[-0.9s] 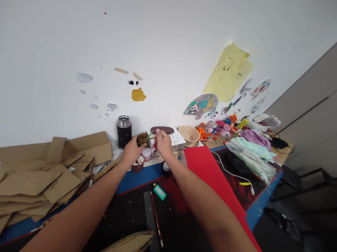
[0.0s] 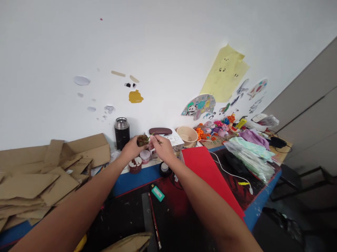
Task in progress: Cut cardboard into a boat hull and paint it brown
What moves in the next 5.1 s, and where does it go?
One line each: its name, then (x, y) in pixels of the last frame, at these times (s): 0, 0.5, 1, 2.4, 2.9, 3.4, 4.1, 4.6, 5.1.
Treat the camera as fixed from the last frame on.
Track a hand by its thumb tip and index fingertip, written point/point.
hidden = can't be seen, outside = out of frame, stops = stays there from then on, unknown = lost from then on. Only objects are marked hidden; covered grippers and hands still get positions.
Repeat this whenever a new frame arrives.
green-handled paintbrush: (155, 141) (154, 141) (149, 142) (154, 139) (153, 141) (152, 143) (149, 144) (147, 146) (155, 137)
right hand: (150, 135)/(149, 143) (152, 132)/(147, 142) (144, 139)/(144, 144) (157, 133)/(154, 136) unknown

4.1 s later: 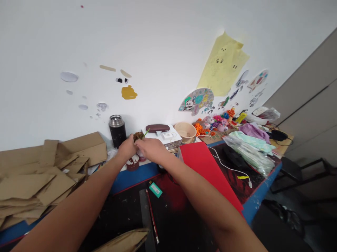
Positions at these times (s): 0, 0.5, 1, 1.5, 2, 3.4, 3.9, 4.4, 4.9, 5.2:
green-handled paintbrush: (146, 141) (144, 143) (152, 133) (149, 141) hidden (147, 152) (145, 151) (145, 149) (145, 150) (141, 154)
right hand: (139, 147)/(136, 147) (140, 141)/(136, 142) (154, 128)/(149, 130) (146, 142)/(141, 141) (144, 145)/(141, 144) (144, 147)/(140, 154) (141, 148)/(139, 154) (141, 146)/(139, 153) (139, 148)/(137, 154) (134, 153)/(135, 158)

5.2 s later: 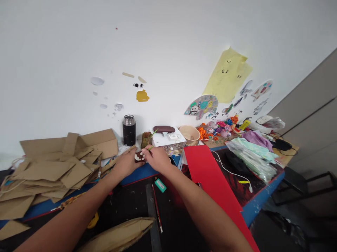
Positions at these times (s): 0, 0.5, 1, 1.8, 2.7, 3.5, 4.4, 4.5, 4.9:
green-handled paintbrush: (148, 151) (148, 152) (153, 149) (159, 151) (164, 153) (157, 168) (151, 196) (151, 199) (144, 212)
cardboard boat hull: (120, 235) (120, 235) (120, 235) (120, 235) (120, 235) (120, 235) (121, 218) (121, 218) (118, 220)
left hand: (141, 162)/(138, 150) (141, 162)/(137, 149) (141, 162)/(137, 148) (141, 162)/(137, 147) (133, 159)/(128, 143) outside (104, 239)/(107, 215) stops
right hand: (143, 149)/(143, 155) (143, 150)/(144, 156) (150, 146)/(148, 153) (156, 145)/(153, 152) (165, 146)/(161, 151) (159, 159)/(155, 165) (162, 185)/(157, 191) (161, 187)/(156, 194) (150, 203)/(145, 212)

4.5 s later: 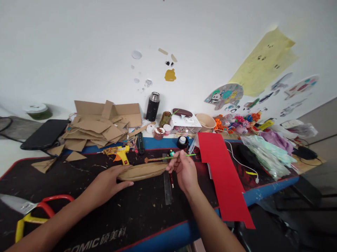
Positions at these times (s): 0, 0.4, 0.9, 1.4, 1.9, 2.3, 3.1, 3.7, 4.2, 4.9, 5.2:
green-handled paintbrush: (171, 157) (165, 166) (162, 166) (177, 166) (160, 168) (175, 166) (161, 168) (180, 166) (168, 168) (170, 168) (161, 168)
right hand: (181, 150)/(174, 157) (171, 159)/(164, 167) (165, 162)/(158, 168) (178, 160)/(171, 168) (161, 164)/(152, 174) (177, 161)/(169, 168) (163, 163)/(153, 173) (183, 161)/(175, 167) (171, 163)/(162, 171) (173, 163)/(164, 170) (163, 163)/(154, 170)

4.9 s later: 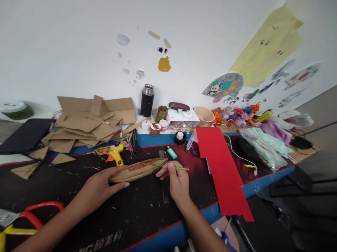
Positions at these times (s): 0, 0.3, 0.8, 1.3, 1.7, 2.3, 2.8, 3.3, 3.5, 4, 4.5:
green-handled paintbrush: (167, 167) (157, 168) (176, 164) (156, 171) (180, 165) (154, 173) (180, 166) (154, 170) (165, 166) (163, 167) (162, 169)
right hand: (170, 162)/(161, 169) (159, 163)/(150, 171) (178, 159)/(170, 166) (158, 165)/(149, 176) (184, 159)/(177, 167) (156, 166)/(148, 178) (183, 159)/(177, 166) (157, 163)/(149, 173) (169, 160)/(161, 168) (166, 161)/(159, 170) (165, 161)/(158, 172)

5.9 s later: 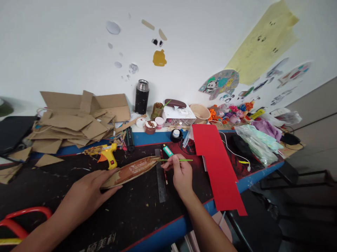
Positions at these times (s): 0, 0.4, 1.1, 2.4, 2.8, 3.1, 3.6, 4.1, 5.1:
green-handled paintbrush: (173, 160) (169, 162) (172, 164) (167, 162) (171, 161) (166, 166) (172, 165) (157, 169) (153, 170)
left hand: (119, 184)/(119, 171) (119, 185)/(118, 171) (116, 182)/(115, 166) (113, 182)/(114, 167) (108, 180)/(115, 165) stops
right hand: (174, 155)/(166, 162) (169, 156)/(161, 164) (174, 158)/(168, 166) (167, 154)/(162, 164) (171, 153)/(167, 163) (168, 158)/(161, 167) (175, 157)/(170, 167) (160, 160)/(153, 170) (156, 161)/(149, 171)

